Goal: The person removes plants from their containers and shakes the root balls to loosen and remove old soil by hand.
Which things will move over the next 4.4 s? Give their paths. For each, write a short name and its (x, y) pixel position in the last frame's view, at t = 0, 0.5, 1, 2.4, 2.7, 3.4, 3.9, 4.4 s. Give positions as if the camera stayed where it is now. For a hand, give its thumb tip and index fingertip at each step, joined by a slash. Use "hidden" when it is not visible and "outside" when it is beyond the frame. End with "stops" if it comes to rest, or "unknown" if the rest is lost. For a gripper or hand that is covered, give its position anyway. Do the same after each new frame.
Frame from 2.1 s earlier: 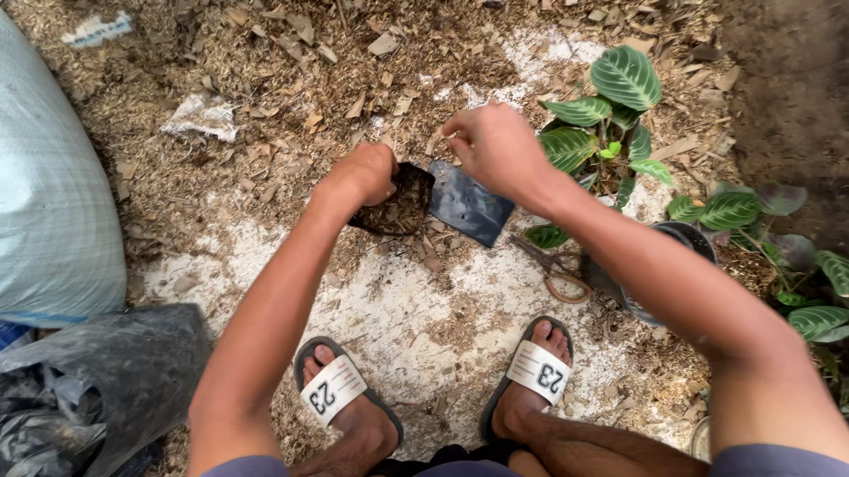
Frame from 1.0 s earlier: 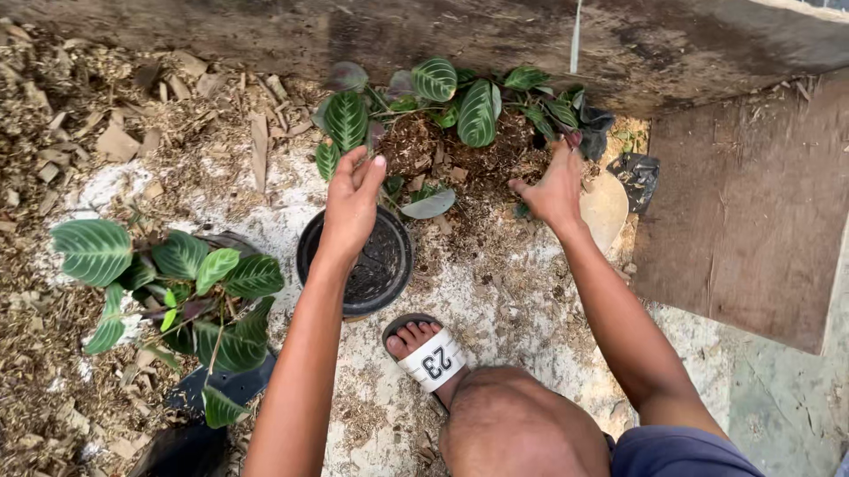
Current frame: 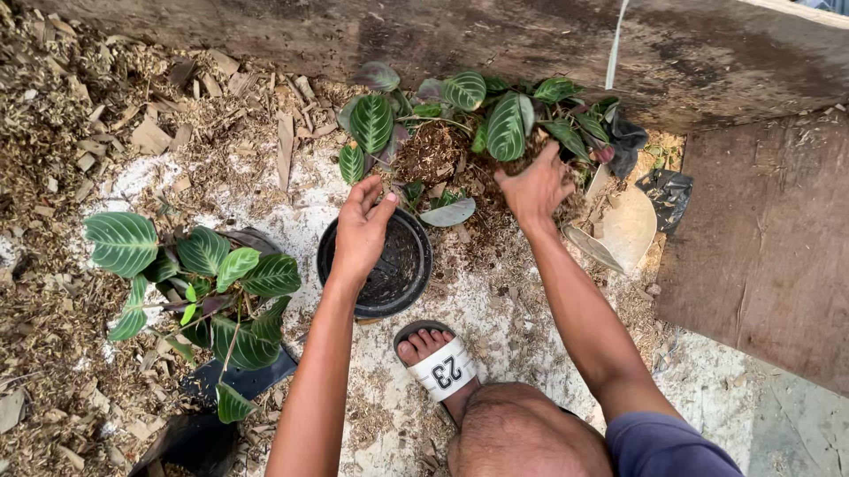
prayer plant with large root ball: (537, 146) (531, 153) (518, 160) (491, 253) (485, 258) (441, 230) outside outside
prayer plant clump with smaller root ball: (424, 139) (424, 139) (424, 139) (548, 175) (554, 181) (651, 255) (523, 191) outside
left hand: (392, 198)/(374, 178) (396, 202)/(382, 182) (404, 202)/(390, 181) (506, 302)/(494, 269) (510, 304)/(486, 267) (420, 278)/(425, 212) outside outside
right hand: (494, 173)/(547, 144) (466, 181)/(531, 139) (529, 173)/(549, 154) (536, 237)/(542, 242) (535, 218)/(571, 193) (675, 253)/(715, 187) (536, 203)/(556, 166) (343, 436)/(299, 373)

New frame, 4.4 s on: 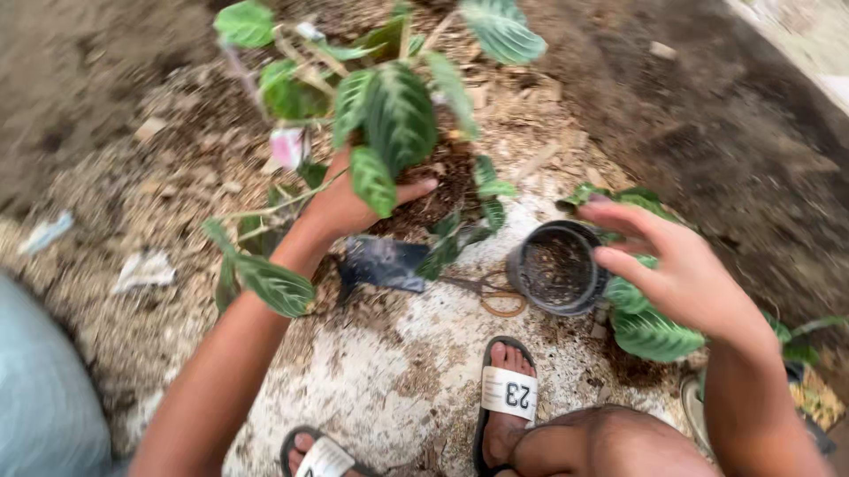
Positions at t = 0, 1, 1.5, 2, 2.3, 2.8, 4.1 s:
prayer plant with large root ball: (391, 133) (325, 199) (355, 179) (352, 190) (362, 188) (356, 189) (372, 177)
left hand: (434, 192)/(411, 146) (345, 227)/(344, 182) (358, 181)/(347, 137) (375, 209)/(377, 201) (370, 186)/(356, 168) (360, 173)/(358, 161) (351, 177)/(342, 170)
right hand: (605, 257)/(598, 216) (352, 137)/(351, 123) (418, 129)/(415, 121) (367, 164)/(366, 135) (396, 152)/(393, 152) (368, 214)/(368, 178) (395, 181)/(399, 155)

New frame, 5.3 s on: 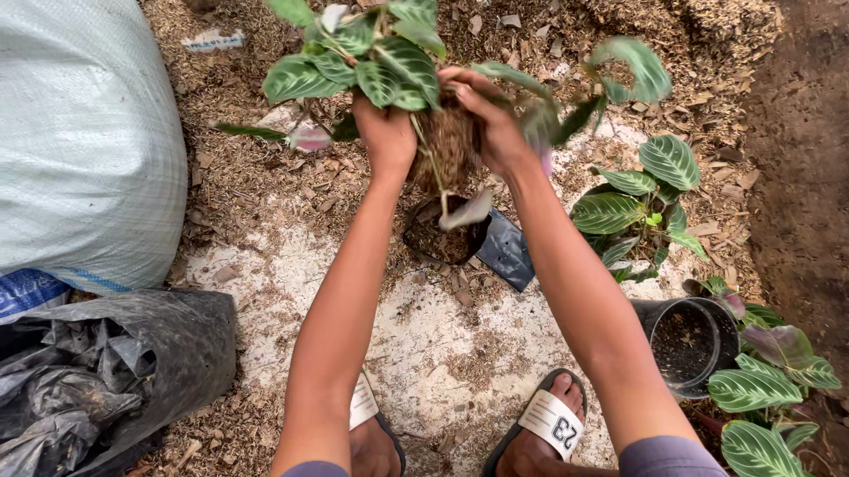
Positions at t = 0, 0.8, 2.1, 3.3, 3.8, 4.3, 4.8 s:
prayer plant with large root ball: (431, 93) (408, 139) (402, 131) (425, 140) (437, 118) (489, 94) (467, 171)
left hand: (403, 89)/(390, 73) (403, 145)/(397, 133) (355, 138)/(349, 126) (406, 159)/(411, 166) (415, 170)/(404, 141) (414, 212)/(407, 189) (419, 202)/(413, 188)
right hand: (459, 95)/(444, 80) (419, 161)/(414, 129) (405, 142)/(409, 118) (421, 146)/(422, 139) (425, 131)/(429, 127) (473, 79)/(482, 93) (445, 185)/(462, 185)

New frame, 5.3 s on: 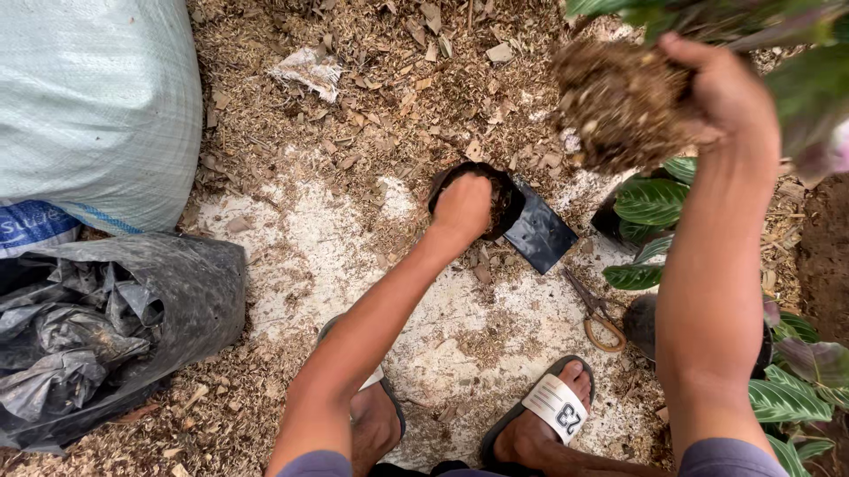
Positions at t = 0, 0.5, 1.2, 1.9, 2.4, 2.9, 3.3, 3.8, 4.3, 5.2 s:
prayer plant with large root ball: (657, 80) (642, 89) (600, 97) (579, 86) (528, 115) (524, 123) (544, 144) (581, 127) (548, 157) (490, 155)
open black polybag with soil: (480, 201) (478, 199) (486, 199) (499, 214) (499, 214) (499, 214) (499, 214) (491, 207) (477, 220) (489, 221)
left hand: (479, 208)/(479, 198) (484, 200)/(483, 173) (484, 197)/(476, 195) (486, 75)/(422, 15) (512, 143)/(476, 115) (483, 158)/(488, 136) (454, 184)/(447, 174) (443, 167)/(432, 156) (445, 174)/(448, 151) (434, 200)/(434, 189)
right hand: (671, 42)/(654, 63) (651, 59)/(636, 76) (605, 82)/(598, 100) (582, 66)/(569, 74) (524, 107)/(519, 101) (508, 140)/(508, 128) (534, 153)/(529, 159) (575, 131)/(569, 132) (545, 167)/(538, 170) (471, 183)/(488, 147)

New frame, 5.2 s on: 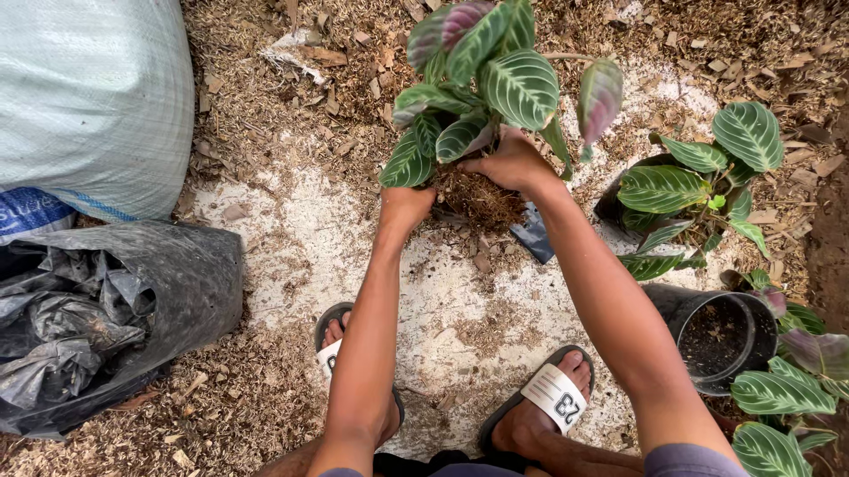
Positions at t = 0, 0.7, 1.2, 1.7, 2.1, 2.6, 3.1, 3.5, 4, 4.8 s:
prayer plant with large root ball: (480, 139) (471, 133) (461, 133) (438, 174) (442, 178) (440, 178) (473, 159) (460, 163) (474, 174) (484, 173)
open black polybag with soil: (467, 205) (472, 211) (462, 216) (458, 220) (473, 220) (477, 211) (501, 199) (486, 196) (493, 188) (479, 196)
left hand: (426, 188)/(426, 177) (454, 221)/(436, 192) (468, 211)/(441, 187) (445, 207)/(429, 188) (450, 228)/(428, 206) (445, 230)/(454, 218) (478, 213)/(473, 138) (460, 215)/(446, 164) (474, 198)/(471, 156) (436, 139)/(441, 126)
right hand: (461, 169)/(479, 131) (461, 149)/(477, 122) (450, 158)/(458, 146) (454, 184)/(470, 174) (477, 200)/(486, 176) (489, 207)/(491, 191) (516, 194)/(505, 186) (513, 162)/(498, 168) (516, 171)/(513, 147) (526, 164)/(531, 142)

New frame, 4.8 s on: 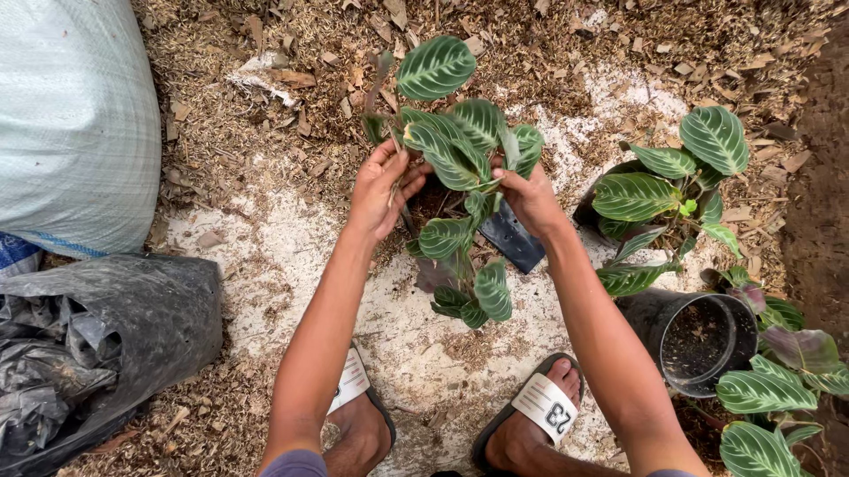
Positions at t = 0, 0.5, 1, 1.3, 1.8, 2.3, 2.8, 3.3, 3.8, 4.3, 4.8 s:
prayer plant with large root ball: (454, 186) (456, 206) (445, 209) (464, 215) (483, 175) (483, 176) (444, 181) (433, 175) (446, 182) (440, 192) (436, 193)
left hand: (403, 154)/(407, 140) (315, 163)/(312, 142) (403, 198)/(404, 197) (453, 241)/(467, 170) (488, 213)/(468, 135) (476, 197)/(482, 179) (441, 174)/(449, 171) (423, 203)/(426, 184) (436, 214)/(439, 206) (438, 221)/(426, 186) (426, 236)/(428, 208)
right hand: (495, 174)/(500, 151) (516, 152)/(501, 150) (472, 277)/(474, 249) (473, 272)/(480, 241) (533, 195)/(527, 195) (563, 187)/(519, 170) (472, 234)/(469, 212) (485, 196)/(480, 190) (476, 209)/(473, 213) (454, 238)/(471, 216) (474, 216)/(466, 197)

